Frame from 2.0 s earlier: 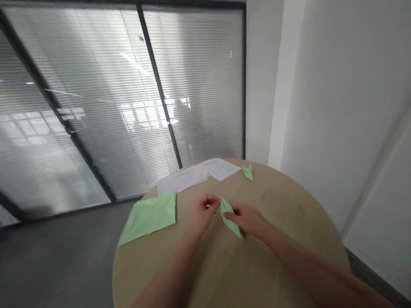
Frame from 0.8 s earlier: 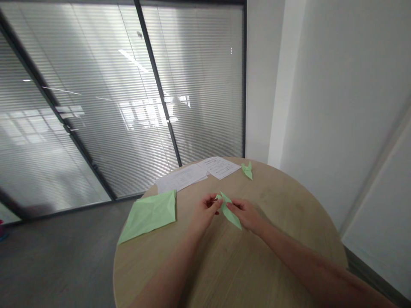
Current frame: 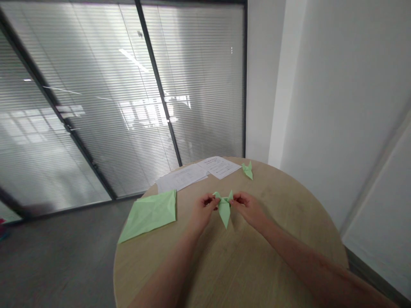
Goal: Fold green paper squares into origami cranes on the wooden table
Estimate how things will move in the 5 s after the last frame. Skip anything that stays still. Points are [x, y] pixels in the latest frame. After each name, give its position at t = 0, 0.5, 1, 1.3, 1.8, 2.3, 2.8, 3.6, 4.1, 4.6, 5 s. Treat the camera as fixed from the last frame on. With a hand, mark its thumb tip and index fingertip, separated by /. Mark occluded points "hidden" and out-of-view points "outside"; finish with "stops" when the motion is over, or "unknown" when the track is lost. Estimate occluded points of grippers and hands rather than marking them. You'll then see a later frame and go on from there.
green origami crane: [224, 208] [225, 211] [225, 210] [224, 208] [223, 208] [224, 205] [226, 203] [231, 207] [232, 205] [225, 203] [226, 204]
left hand: [221, 198]/[220, 201] [223, 202]/[223, 203] [223, 202]/[222, 204] [220, 198]/[219, 202] [222, 203]/[222, 204] [227, 203]/[223, 210] [229, 203]/[226, 211] [233, 211]/[231, 220] [234, 211]/[231, 221] [228, 203]/[227, 213] [229, 205]/[227, 213]
right hand: [230, 201]/[230, 202] [228, 205]/[232, 210] [229, 204]/[231, 207] [229, 203]/[231, 205] [229, 204]/[231, 207] [230, 203]/[232, 206] [236, 193]/[233, 199] [231, 199]/[233, 205] [234, 196]/[236, 203] [238, 190]/[234, 191] [231, 200]/[233, 203]

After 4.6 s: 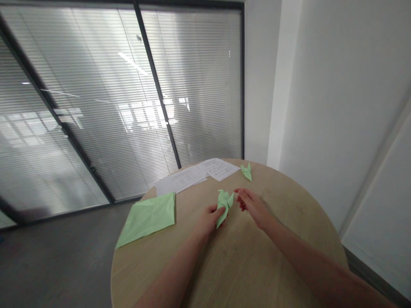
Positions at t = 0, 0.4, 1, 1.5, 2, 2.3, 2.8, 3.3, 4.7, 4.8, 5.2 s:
green origami crane: [224, 205] [225, 206] [234, 197] [263, 183] [264, 174] [260, 174] stops
green paper square: [150, 216] [150, 216] [150, 216] [150, 216] [150, 216] [150, 216] [150, 216] [150, 216] [150, 210] [163, 199] [214, 209]
left hand: [228, 205]/[226, 215] [228, 207]/[227, 216] [223, 205]/[222, 217] [226, 217]/[227, 225] [226, 217]/[226, 225] [227, 217]/[226, 226] [226, 216]/[226, 225] [212, 209]/[213, 216] [166, 206]/[168, 204] [183, 199]/[184, 197] [229, 218]/[228, 218]
right hand: [237, 192]/[233, 193] [230, 202]/[232, 205] [241, 194]/[241, 195] [271, 181]/[271, 181] [271, 174]/[270, 173] [266, 172]/[266, 172] [269, 172]/[268, 167] [271, 180]/[270, 178] [250, 197]/[247, 196] [246, 197]/[243, 196] [240, 194]/[232, 203]

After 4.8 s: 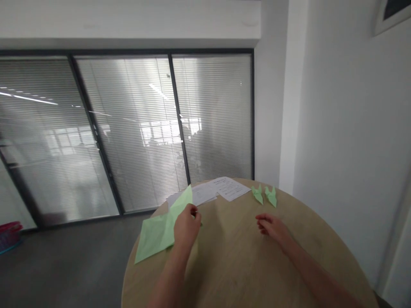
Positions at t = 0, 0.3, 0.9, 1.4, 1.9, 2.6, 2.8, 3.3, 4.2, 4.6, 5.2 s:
green paper square: [179, 214] [226, 230] [240, 237] [238, 228] [242, 232] [243, 232] [237, 229] [244, 242] [239, 237] stops
left hand: [196, 216]/[197, 214] [242, 241]/[240, 241] [221, 222]/[218, 212] [224, 221]/[224, 221] [223, 225]/[224, 223] [223, 225]/[221, 219] [220, 220]/[218, 215] [230, 238]/[234, 228] [235, 240]/[232, 227] [233, 239]/[227, 225] [231, 238]/[224, 225]
right hand: [258, 221]/[255, 219] [252, 216]/[244, 226] [250, 226]/[247, 226] [251, 225]/[246, 223] [255, 223]/[250, 220] [259, 217]/[253, 211] [257, 214]/[252, 211] [256, 230]/[249, 221] [243, 240]/[240, 226] [244, 237]/[244, 224] [265, 244]/[258, 220]

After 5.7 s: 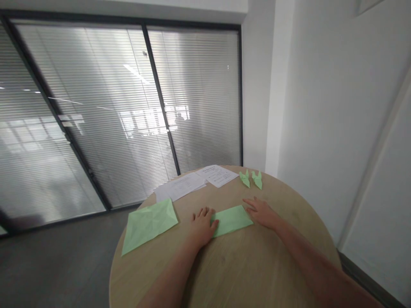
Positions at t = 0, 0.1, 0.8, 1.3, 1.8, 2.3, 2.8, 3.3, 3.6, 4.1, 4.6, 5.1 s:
green paper square: [229, 220] [229, 220] [227, 221] [227, 221] [225, 221] [226, 221] [221, 225] [215, 228] [216, 230] [216, 233] [223, 227] [226, 226]
left hand: [217, 220]/[214, 210] [217, 218]/[215, 209] [222, 224]/[220, 218] [222, 225]/[213, 221] [218, 228]/[205, 222] [209, 222]/[205, 219] [212, 211]/[213, 205] [211, 210]/[211, 218] [213, 211]/[213, 219] [214, 214]/[215, 221] [221, 220]/[226, 219] [224, 226]/[227, 222]
right hand: [248, 209]/[243, 200] [243, 211]/[238, 203] [232, 221]/[229, 210] [233, 220]/[234, 208] [239, 216]/[243, 207] [243, 214]/[245, 208] [235, 211]/[235, 211] [230, 226]/[227, 224] [233, 222]/[230, 224] [231, 220]/[229, 222] [234, 219]/[234, 222] [236, 225]/[231, 219]

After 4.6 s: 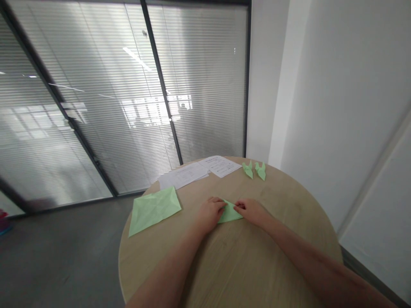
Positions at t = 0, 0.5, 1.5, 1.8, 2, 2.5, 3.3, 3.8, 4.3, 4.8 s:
green paper square: [224, 215] [227, 214] [224, 215] [218, 227] [217, 221] [218, 209] [222, 216] [223, 218] [226, 216] [229, 216]
left hand: [222, 208]/[227, 207] [225, 213]/[228, 210] [227, 223]/[223, 201] [220, 209]/[219, 213] [218, 203]/[217, 208] [215, 194]/[214, 199] [221, 200]/[219, 208] [222, 204]/[224, 194] [226, 197]/[226, 201] [225, 194]/[226, 200]
right hand: [235, 208]/[235, 210] [236, 213]/[232, 208] [235, 222]/[235, 211] [235, 224]/[235, 216] [234, 214]/[235, 210] [234, 196]/[235, 198] [237, 193]/[234, 199] [237, 195]/[236, 196] [237, 193]/[234, 199] [238, 193]/[238, 199]

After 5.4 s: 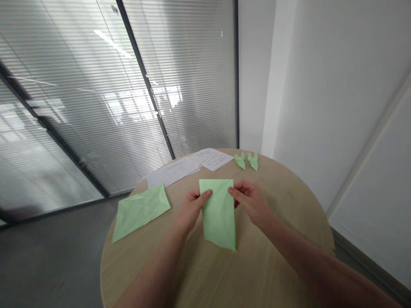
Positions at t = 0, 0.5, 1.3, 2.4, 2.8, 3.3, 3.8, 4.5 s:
green paper square: [218, 214] [218, 215] [218, 219] [232, 227] [235, 229] [235, 228] [232, 223] [233, 221]
left hand: [213, 191]/[216, 195] [214, 190]/[217, 197] [213, 191]/[214, 200] [231, 215]/[237, 211] [237, 216]/[237, 206] [231, 215]/[226, 204] [229, 211]/[219, 199] [228, 215]/[222, 200]
right hand: [227, 189]/[228, 193] [228, 186]/[224, 193] [229, 187]/[230, 192] [238, 195]/[238, 196] stops

